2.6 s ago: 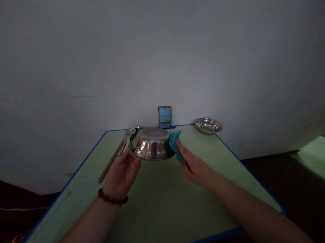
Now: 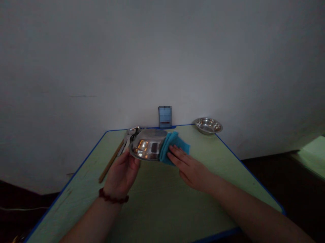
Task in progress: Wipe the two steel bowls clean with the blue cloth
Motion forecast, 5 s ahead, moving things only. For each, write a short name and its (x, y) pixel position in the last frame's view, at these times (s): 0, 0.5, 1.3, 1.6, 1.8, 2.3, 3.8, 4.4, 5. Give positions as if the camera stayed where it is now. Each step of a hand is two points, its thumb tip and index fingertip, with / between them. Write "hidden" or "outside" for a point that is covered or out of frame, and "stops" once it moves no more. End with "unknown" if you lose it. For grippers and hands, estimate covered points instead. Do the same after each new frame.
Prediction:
blue cloth: (173, 148) (172, 148) (171, 149) (170, 149) (170, 149) hidden (165, 149) stops
left hand: (129, 148)/(132, 135) (130, 148)/(132, 134) (132, 149)/(133, 134) (134, 147)/(135, 132) (133, 147)/(136, 133) (135, 147)/(138, 137) (139, 149)/(138, 145) stops
right hand: (182, 168)/(166, 153) (180, 168)/(164, 157) (177, 167)/(161, 158) (175, 167)/(160, 158) (174, 167)/(159, 159) unknown

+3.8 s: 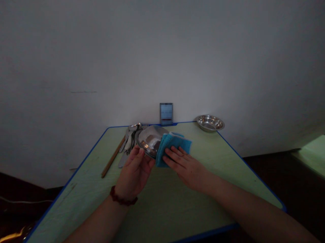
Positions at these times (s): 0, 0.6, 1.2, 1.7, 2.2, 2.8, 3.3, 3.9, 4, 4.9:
deep steel bowl: (155, 142) (155, 142) (154, 141) (153, 140) (153, 139) (153, 138) (154, 137) stops
left hand: (147, 148)/(145, 144) (148, 149)/(145, 144) (148, 150)/(146, 145) (150, 152)/(148, 146) (152, 153)/(150, 148) (155, 155)/(153, 150) (153, 160)/(155, 155) (163, 169)/(155, 159) stops

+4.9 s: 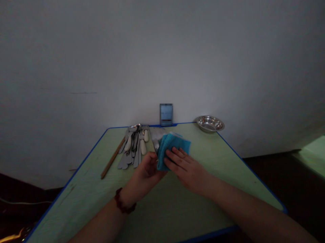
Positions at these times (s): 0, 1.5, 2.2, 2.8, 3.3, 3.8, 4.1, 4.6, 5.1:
deep steel bowl: (159, 138) (159, 140) (160, 143) (162, 147) (165, 149) (167, 151) (170, 151) (172, 152) (172, 155)
blue cloth: (172, 150) (172, 149) (173, 148) (174, 147) (175, 144) (176, 142) (177, 141) (178, 139) (179, 139)
left hand: (168, 172)/(159, 163) (166, 174)/(163, 166) (166, 177)/(166, 168) (166, 178)/(165, 168) (168, 178)/(166, 171) (168, 179)/(167, 169) stops
right hand: (176, 170)/(162, 162) (177, 168)/(163, 160) (179, 167)/(165, 157) (180, 166)/(166, 154) (182, 164)/(169, 150) (183, 162)/(171, 148) (185, 161)/(173, 145) (186, 160)/(177, 143) (187, 159)/(182, 140)

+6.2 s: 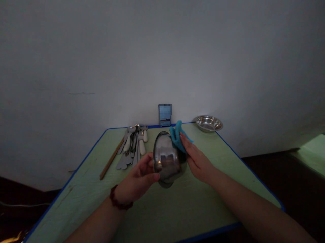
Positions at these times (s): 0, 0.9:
left hand: (161, 177)/(161, 162) (154, 169)/(157, 150)

